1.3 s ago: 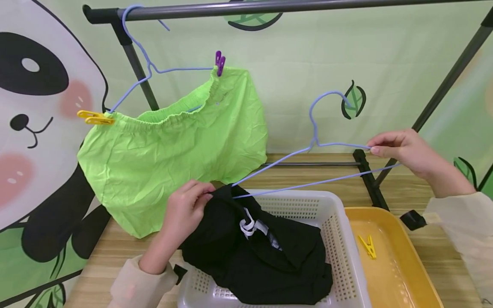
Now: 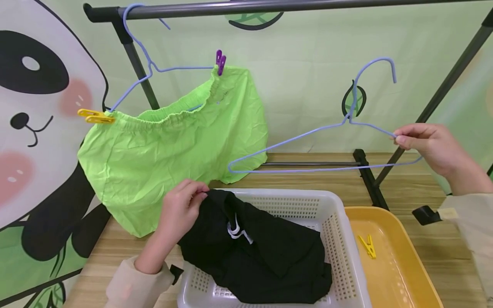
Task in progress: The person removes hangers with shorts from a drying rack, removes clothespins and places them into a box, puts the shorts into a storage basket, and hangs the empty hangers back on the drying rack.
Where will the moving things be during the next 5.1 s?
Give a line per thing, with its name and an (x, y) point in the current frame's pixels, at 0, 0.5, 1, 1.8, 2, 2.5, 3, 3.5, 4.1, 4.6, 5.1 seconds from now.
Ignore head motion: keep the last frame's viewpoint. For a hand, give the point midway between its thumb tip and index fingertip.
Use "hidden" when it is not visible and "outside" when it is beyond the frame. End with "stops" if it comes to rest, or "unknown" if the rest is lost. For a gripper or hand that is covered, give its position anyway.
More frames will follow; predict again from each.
blue wire hanger: (341, 139) (336, 122) (330, 106) (317, 73) (315, 63) (314, 54) (324, 64) (330, 77) (338, 86) (347, 91) (353, 89)
right hand: (378, 139) (374, 127) (370, 112) (361, 89) (358, 83) (353, 78) (359, 85) (360, 95) (362, 99) (374, 94) (385, 84)

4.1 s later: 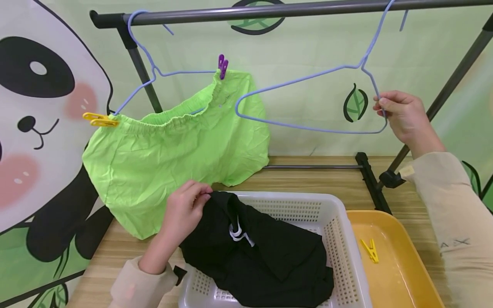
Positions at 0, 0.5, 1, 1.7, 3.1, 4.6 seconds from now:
blue wire hanger: (339, 90) (348, 94) (354, 93) (365, 91) stops
right hand: (363, 102) (375, 97) (386, 88) (400, 90) (359, 150) (284, 229)

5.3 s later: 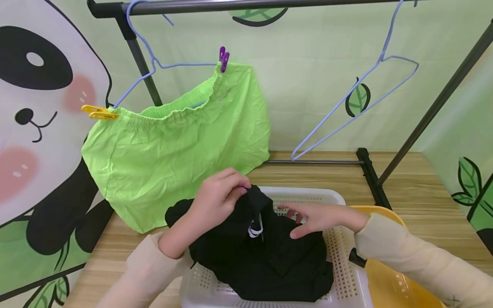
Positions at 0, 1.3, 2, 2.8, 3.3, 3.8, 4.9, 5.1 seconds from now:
black shorts with white drawstring: (259, 246) (282, 235) (264, 244) (264, 249) stops
left hand: (246, 185) (290, 157) (242, 167) (220, 189) (217, 203) (219, 203) (193, 157) (179, 146)
right hand: (278, 215) (311, 224) (298, 237) (301, 235) (301, 233) unknown

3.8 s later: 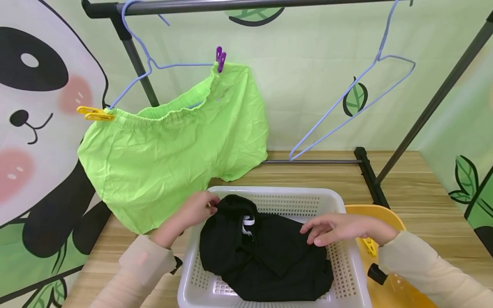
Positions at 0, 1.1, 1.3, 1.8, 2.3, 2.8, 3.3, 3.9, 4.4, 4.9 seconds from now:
left hand: (217, 203) (190, 158) (177, 147) (137, 132) (110, 127) (98, 125) (101, 129) (111, 134) (109, 134) (101, 135)

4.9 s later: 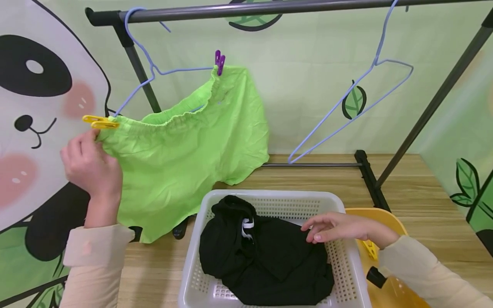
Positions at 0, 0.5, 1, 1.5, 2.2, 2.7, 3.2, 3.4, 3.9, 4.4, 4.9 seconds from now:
green shorts pinned to a blue hanger: (180, 151) (177, 152) (178, 144) (173, 149) (179, 158) (191, 154) (196, 152) (196, 152) (209, 153) stops
left hand: (104, 137) (97, 134) (91, 131) (81, 130) (104, 134) (130, 147) (140, 153) (140, 153) (151, 160) (155, 157) (158, 147)

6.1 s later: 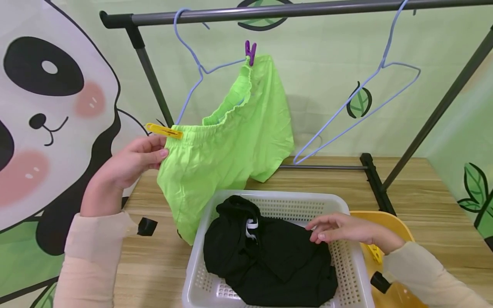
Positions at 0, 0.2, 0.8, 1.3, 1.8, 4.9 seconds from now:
green shorts pinned to a blue hanger: (223, 150) (223, 151) (220, 129) (206, 144) (196, 179) (265, 211)
left hand: (176, 152) (173, 151) (165, 142) (147, 157) (140, 178) (193, 192)
right hand: (305, 225) (305, 226) (305, 225) (305, 226) (305, 226) (345, 211)

